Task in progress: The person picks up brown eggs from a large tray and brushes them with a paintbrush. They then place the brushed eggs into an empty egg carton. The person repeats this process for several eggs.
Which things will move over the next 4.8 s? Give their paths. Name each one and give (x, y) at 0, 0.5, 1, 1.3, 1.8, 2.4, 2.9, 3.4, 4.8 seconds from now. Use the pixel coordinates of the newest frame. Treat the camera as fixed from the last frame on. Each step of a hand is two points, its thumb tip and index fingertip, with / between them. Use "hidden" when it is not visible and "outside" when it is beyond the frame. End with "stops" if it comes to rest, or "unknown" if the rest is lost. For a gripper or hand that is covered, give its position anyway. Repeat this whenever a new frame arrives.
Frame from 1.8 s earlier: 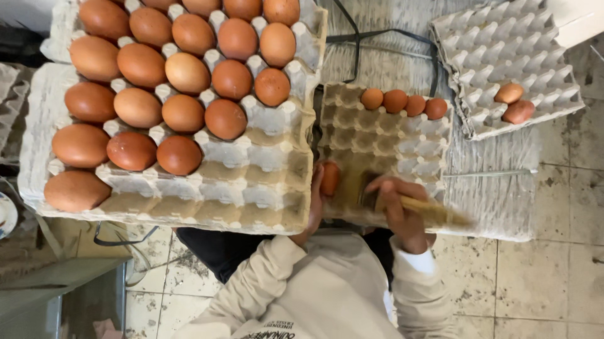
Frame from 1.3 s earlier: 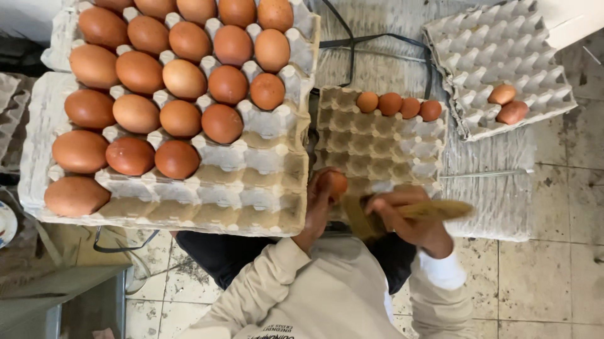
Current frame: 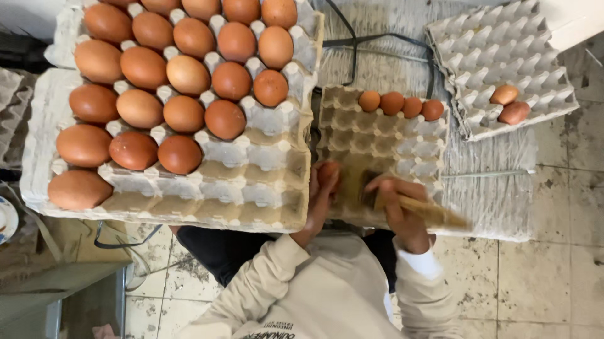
wooden paintbrush: (401, 201) (408, 207) (407, 191) (370, 207) (369, 117) (356, 93) (371, 87) (398, 171) (400, 211)
brown egg: (327, 175) (335, 184) (338, 180) (346, 184) (355, 125) (346, 99) stops
light brown egg: (79, 189) (79, 189) (79, 189) (79, 189) (79, 189) (79, 189) (83, 193) (298, 306) (333, 182)
left hand: (331, 170)/(326, 159) (332, 165)/(329, 159) (338, 178)/(333, 162) (337, 173)/(342, 165) (348, 216)/(356, 197) (121, 308)/(116, 281) (99, 187)/(49, 180) (280, 334)/(303, 296) (326, 171)/(319, 160)
right hand: (384, 184)/(368, 194) (383, 186)/(367, 201) (403, 175)/(385, 162) (341, 208)/(361, 170) (343, 135)/(366, 121) (341, 101)/(363, 104) (368, 100)/(368, 86) (380, 156)/(382, 143) (361, 203)/(355, 203)

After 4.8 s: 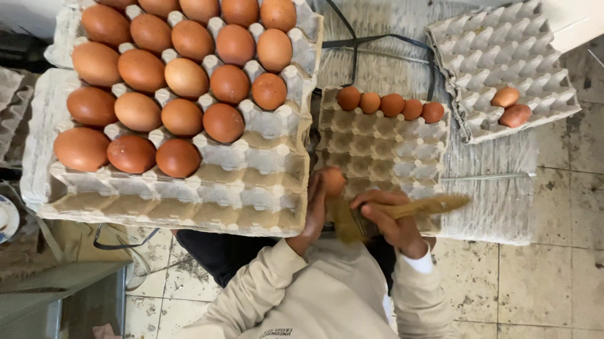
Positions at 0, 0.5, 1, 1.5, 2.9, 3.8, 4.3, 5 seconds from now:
wooden paintbrush: (396, 212) (403, 205) (398, 202) (415, 188) (437, 195) (404, 215) (394, 215) (403, 205)
light brown egg: (330, 182) (327, 180) (343, 193) (387, 175) (429, 134) stops
reddish brown egg: (177, 157) (177, 157) (177, 157) (177, 157) (374, 283) (332, 193) (332, 188) (330, 187)
left hand: (323, 171)/(316, 160) (330, 176)/(328, 162) (364, 203)/(348, 173) (376, 228)/(373, 203) (365, 295)/(382, 260) (316, 180)/(319, 184) (324, 174)/(319, 163) (325, 175)/(327, 166)
right hand: (357, 204)/(351, 204) (381, 182)/(372, 175) (375, 185)/(366, 181) (384, 185)/(400, 178) (438, 174)/(420, 157) (374, 194)/(360, 193) (364, 194)/(350, 194) (383, 187)/(368, 185)

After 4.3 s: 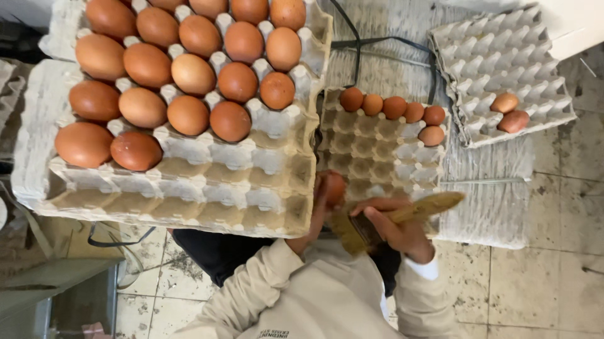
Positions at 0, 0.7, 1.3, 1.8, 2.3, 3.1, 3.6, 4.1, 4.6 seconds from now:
wooden paintbrush: (396, 217) (405, 206) (405, 207) (417, 215) (403, 212) (410, 214) (406, 210) (405, 203) (400, 201)
reddish brown egg: (333, 188) (331, 187) (330, 186) (338, 188) (333, 183) (342, 191) (334, 187) (339, 185) (364, 194)
left hand: (327, 174)/(320, 163) (326, 175)/(327, 166) (335, 177)/(332, 163) (344, 191)/(333, 167) (338, 183)/(330, 165) (335, 182)/(343, 178) (330, 175)/(330, 169) (350, 194)/(343, 169) (374, 214)/(359, 180)
right hand: (367, 194)/(353, 194) (386, 188)/(371, 185) (387, 188)/(371, 189) (378, 198)/(369, 200) (384, 192)/(368, 191) (381, 195)/(368, 198) (384, 189)/(369, 189) (383, 181)/(375, 199) (372, 188)/(371, 185)

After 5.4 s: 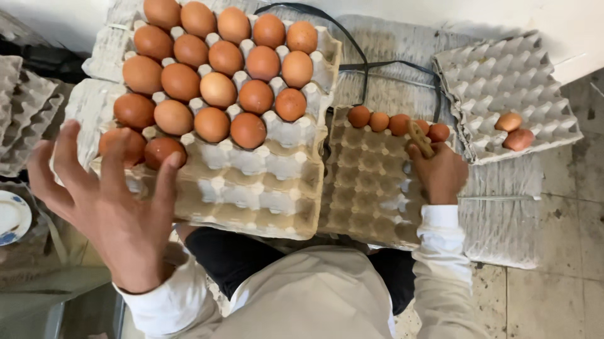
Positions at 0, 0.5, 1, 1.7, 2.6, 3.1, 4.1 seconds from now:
wooden paintbrush: (420, 140) (418, 138) (422, 200) (423, 232) (421, 229) (413, 234) (413, 227)
speckled dark brown egg: (164, 153) (164, 152) (373, 310) (345, 207) (344, 204) stops
left hand: (178, 148)/(122, 136) (179, 153)/(143, 143) (356, 297)/(383, 303) (337, 195)/(347, 194) (334, 185)/(353, 192) (346, 198)/(354, 194) (351, 204)/(347, 188)
right hand: (410, 144)/(426, 154) (406, 144)/(425, 145) (413, 182)/(410, 168) (394, 204)/(388, 193) (389, 203)/(384, 197) (373, 224)/(366, 223) (384, 212)/(373, 211)

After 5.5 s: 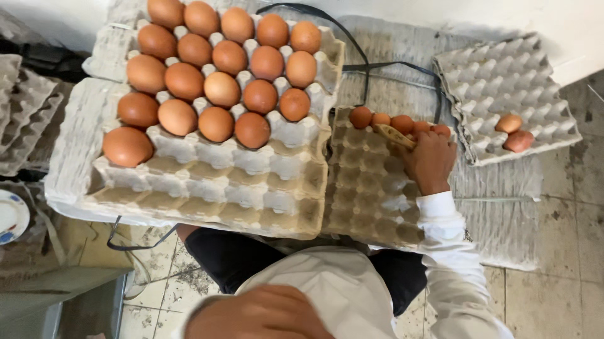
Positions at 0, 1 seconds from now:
wooden paintbrush: (396, 137) (423, 191)
right hand: (391, 144)/(414, 147) (411, 178)/(411, 165)

